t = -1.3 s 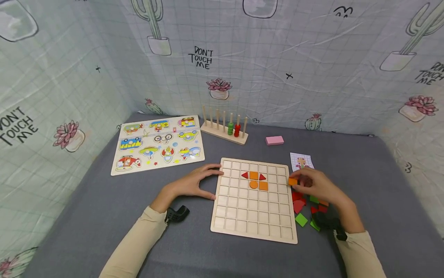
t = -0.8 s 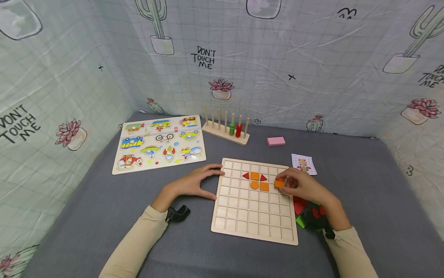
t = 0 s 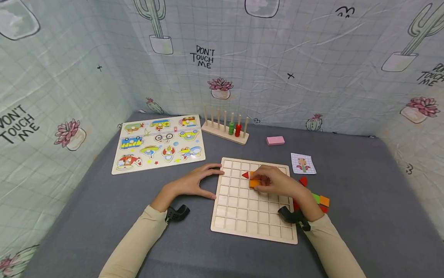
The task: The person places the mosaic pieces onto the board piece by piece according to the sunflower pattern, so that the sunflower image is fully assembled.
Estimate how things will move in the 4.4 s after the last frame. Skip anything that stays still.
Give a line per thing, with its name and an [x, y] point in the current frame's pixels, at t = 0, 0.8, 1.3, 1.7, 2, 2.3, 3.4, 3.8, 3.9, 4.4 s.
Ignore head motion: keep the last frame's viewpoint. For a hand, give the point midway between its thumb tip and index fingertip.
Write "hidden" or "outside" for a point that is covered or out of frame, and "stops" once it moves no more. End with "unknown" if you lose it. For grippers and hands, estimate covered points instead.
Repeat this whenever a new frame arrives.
orange square tile: [254, 184] [246, 184] stops
right hand: [251, 185] [243, 187] [243, 186] [244, 187] [252, 186] [264, 185] [311, 194] [320, 199] stops

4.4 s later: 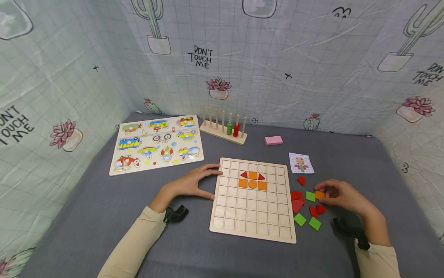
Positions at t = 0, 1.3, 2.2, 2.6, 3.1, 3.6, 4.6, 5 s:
orange square tile: [320, 195] [289, 191] [261, 195] [256, 196] stops
right hand: [317, 197] [284, 194] [257, 198] [255, 199] [252, 197] [254, 197] [296, 191] [298, 193]

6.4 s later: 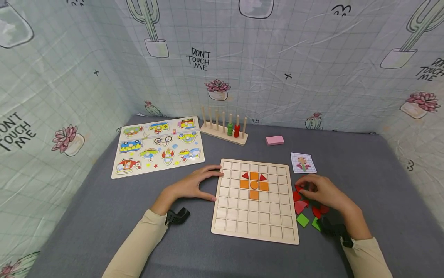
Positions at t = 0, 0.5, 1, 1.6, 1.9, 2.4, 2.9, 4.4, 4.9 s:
red triangle tile: [299, 188] [300, 187] [298, 188] [283, 192] [274, 195] [269, 196] [265, 196] stops
right hand: [297, 190] [297, 190] [297, 191] [281, 196] [271, 199] [264, 200] [262, 200] [295, 196] [300, 201]

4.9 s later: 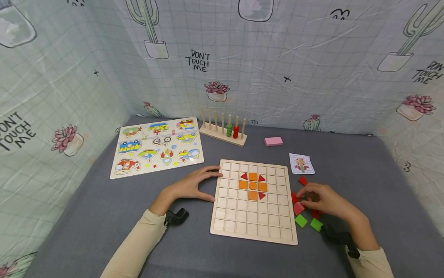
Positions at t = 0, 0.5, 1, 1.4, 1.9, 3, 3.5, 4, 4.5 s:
red triangle tile: [303, 201] [304, 202] [304, 203] [305, 201] [297, 197] [253, 196] [244, 193] stops
red quarter-circle tile: [299, 207] [307, 210] [307, 215] stops
right hand: [298, 202] [304, 204] [300, 205] [299, 204] [292, 200] [248, 202] [239, 198] [241, 198] [250, 196]

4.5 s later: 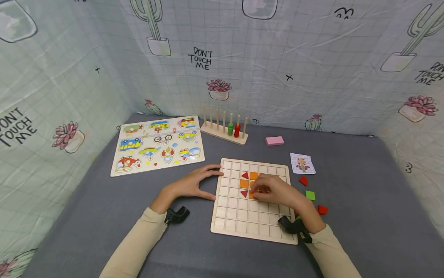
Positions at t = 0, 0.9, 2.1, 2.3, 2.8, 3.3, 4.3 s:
green square tile: [311, 195] hidden [306, 193] [305, 191] [294, 191] [278, 198] [257, 205]
right hand: [251, 195] [286, 191] [301, 195] [300, 193] [290, 193] [274, 201] [255, 210]

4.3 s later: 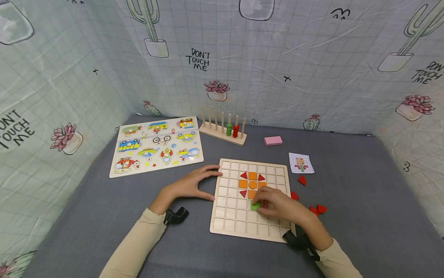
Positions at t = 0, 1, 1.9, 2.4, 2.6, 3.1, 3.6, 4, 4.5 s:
red wedge tile: [302, 180] [302, 180] [302, 180] [302, 181] [301, 182] [301, 184] [299, 185] [296, 187] [284, 193]
right hand: [254, 210] [260, 201] [297, 184] [298, 183] [296, 185] [294, 187] [294, 188] [292, 189] [280, 196]

